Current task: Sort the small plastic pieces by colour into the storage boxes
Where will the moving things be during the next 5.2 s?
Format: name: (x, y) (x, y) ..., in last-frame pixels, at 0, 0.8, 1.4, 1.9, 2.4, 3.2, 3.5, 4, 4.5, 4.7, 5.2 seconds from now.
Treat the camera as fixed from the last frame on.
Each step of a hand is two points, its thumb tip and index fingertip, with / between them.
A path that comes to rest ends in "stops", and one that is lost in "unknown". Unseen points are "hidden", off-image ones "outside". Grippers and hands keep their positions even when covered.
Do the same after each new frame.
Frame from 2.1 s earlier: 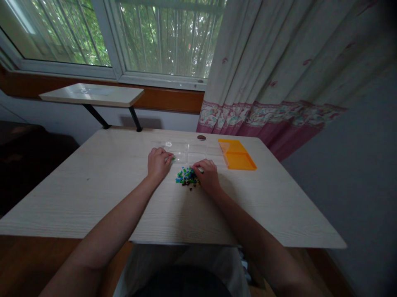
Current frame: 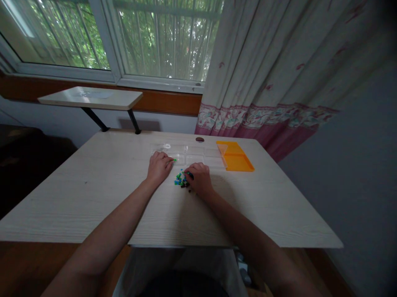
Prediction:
small green plastic piece: (184, 173) (191, 166) (186, 169) (182, 166) (176, 160) (171, 158) hidden hidden hidden hidden hidden
small green plastic piece: hidden hidden hidden hidden hidden (189, 171) (189, 169) (189, 168) (188, 169) (182, 166) (177, 161)
left hand: (173, 162)/(173, 161) (179, 164)/(182, 161) (186, 172)/(186, 169) (182, 166)/(182, 165) (175, 161)/(175, 163) (171, 159)/(172, 157) (171, 158)/(172, 154) (186, 173)/(190, 166) (185, 171)/(186, 168) (181, 165)/(180, 165) (176, 160)/(174, 161)
right hand: (185, 174)/(185, 173) (194, 165)/(193, 169) (188, 168)/(188, 172) (196, 168)/(194, 168) (193, 174)/(191, 172) (190, 172)/(191, 172) (191, 170)/(191, 170) (189, 168)/(189, 170) (190, 168)/(187, 172) (190, 176)/(190, 176) (193, 184)/(192, 182)

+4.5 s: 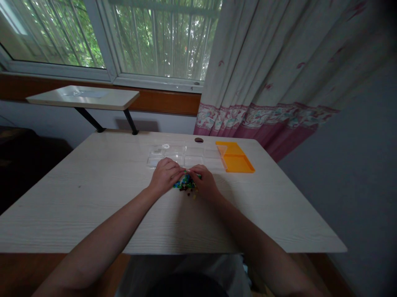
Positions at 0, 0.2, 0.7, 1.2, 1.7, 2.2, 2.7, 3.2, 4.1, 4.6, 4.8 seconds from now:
small green plastic piece: (187, 171) (181, 168) (175, 162) (172, 160) (170, 160) hidden hidden hidden hidden hidden hidden
small green plastic piece: hidden hidden hidden hidden (191, 175) (189, 172) (182, 167) (170, 159) (168, 160) hidden hidden
left hand: (184, 173)/(185, 170) (180, 167)/(178, 167) (174, 162)/(172, 163) (171, 161)/(170, 162) (168, 160)/(168, 158) (183, 173)/(189, 168) (180, 168)/(179, 168) (169, 159)/(168, 161) (168, 160)/(165, 162) (176, 165)/(178, 164) (186, 176)/(189, 172)
right hand: (188, 170)/(186, 174) (189, 178)/(189, 178) (192, 186)/(191, 184) (191, 184)/(191, 183) (190, 176)/(191, 177) (190, 173)/(190, 177) (198, 168)/(196, 169) (200, 177)/(200, 177) (196, 173)/(197, 175) (193, 173)/(192, 176) (191, 173)/(190, 176)

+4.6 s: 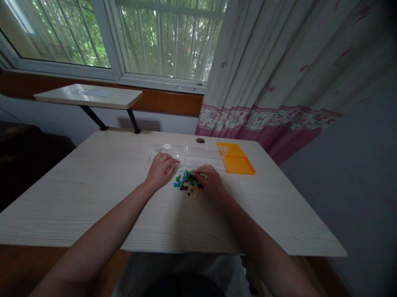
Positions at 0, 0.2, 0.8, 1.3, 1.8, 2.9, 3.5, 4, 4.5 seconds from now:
small green plastic piece: (193, 172) (190, 173) (181, 165) (173, 160) (172, 159) hidden hidden hidden hidden
small green plastic piece: hidden hidden hidden hidden (201, 175) (189, 172) (177, 162) (177, 162) (172, 161)
left hand: (177, 165)/(179, 163) (187, 176)/(190, 172) (179, 166)/(178, 166) (171, 160)/(170, 161) (171, 160)/(170, 161) (187, 176)/(189, 172) (176, 163)/(175, 163) (177, 163)/(176, 164) (172, 161)/(171, 163)
right hand: (193, 173)/(193, 175) (192, 173)/(191, 176) (196, 172)/(193, 173) (204, 175)/(204, 175) (202, 175)/(203, 177) (191, 173)/(190, 176) (182, 187)/(181, 184) (184, 184)/(182, 184) (189, 177)/(188, 177)

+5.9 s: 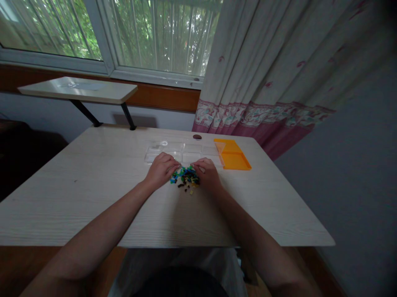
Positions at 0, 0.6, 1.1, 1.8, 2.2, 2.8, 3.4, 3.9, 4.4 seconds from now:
small green plastic piece: (181, 166) (168, 156) hidden hidden hidden hidden hidden hidden hidden
small green plastic piece: hidden hidden (192, 167) (185, 168) (178, 162) (170, 158) (168, 156) hidden hidden
small green plastic piece: hidden hidden hidden hidden hidden hidden (191, 166) (184, 167) (177, 163)
left hand: (179, 166)/(180, 165) (167, 156)/(166, 156) (165, 154)/(166, 153) (184, 171)/(183, 169) (176, 163)/(175, 162) (168, 157)/(167, 157) (167, 156)/(167, 156) (183, 170)/(185, 165) (177, 163)/(176, 163)
right hand: (193, 166)/(191, 167) (193, 169)/(193, 169) (193, 166)/(193, 168) (187, 168)/(186, 171) (195, 165)/(194, 167) (194, 168)/(195, 168) (194, 165)/(193, 166) (185, 168)/(185, 169) (188, 169)/(185, 169)

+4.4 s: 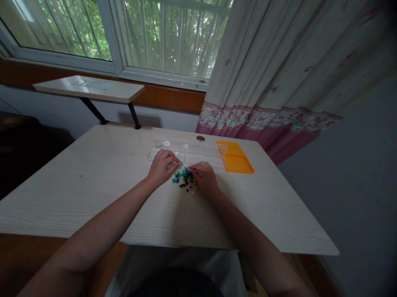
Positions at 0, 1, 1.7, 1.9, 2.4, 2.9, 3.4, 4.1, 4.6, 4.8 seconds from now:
small green plastic piece: hidden hidden hidden hidden (183, 174) (187, 170) (187, 169) (173, 156) (173, 157) hidden
left hand: (180, 163)/(179, 162) (178, 160)/(177, 160) (178, 160)/(177, 160) (178, 160)/(177, 160) (176, 159)/(175, 158) (169, 155)/(169, 152) (185, 171)/(186, 168) (172, 156)/(172, 158) (171, 156)/(170, 155) (169, 156)/(171, 151)
right hand: (190, 170)/(188, 170) (183, 176)/(183, 178) (181, 179)/(179, 178) (182, 177)/(181, 177) (184, 175)/(184, 175) (189, 170)/(188, 170) (188, 169)/(188, 170) (195, 163)/(193, 163) (198, 163)/(197, 160) (199, 161)/(199, 160)

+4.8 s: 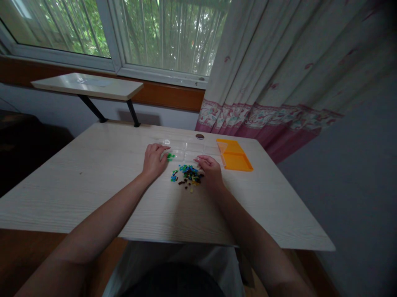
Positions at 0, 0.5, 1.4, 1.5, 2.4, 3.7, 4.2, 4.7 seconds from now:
small green plastic piece: hidden (187, 163) (183, 162) (183, 162) (171, 153) hidden hidden hidden
left hand: (167, 154)/(170, 148) (185, 168)/(187, 162) (182, 163)/(184, 161) (182, 163)/(183, 161) (170, 153)/(169, 155) (167, 152)/(169, 149) (183, 166)/(186, 161) (183, 167)/(182, 165)
right hand: (198, 159)/(198, 158) (189, 163)/(187, 163) (185, 168)/(182, 162) (185, 168)/(181, 161) (185, 170)/(182, 169) (186, 166)/(186, 166) stops

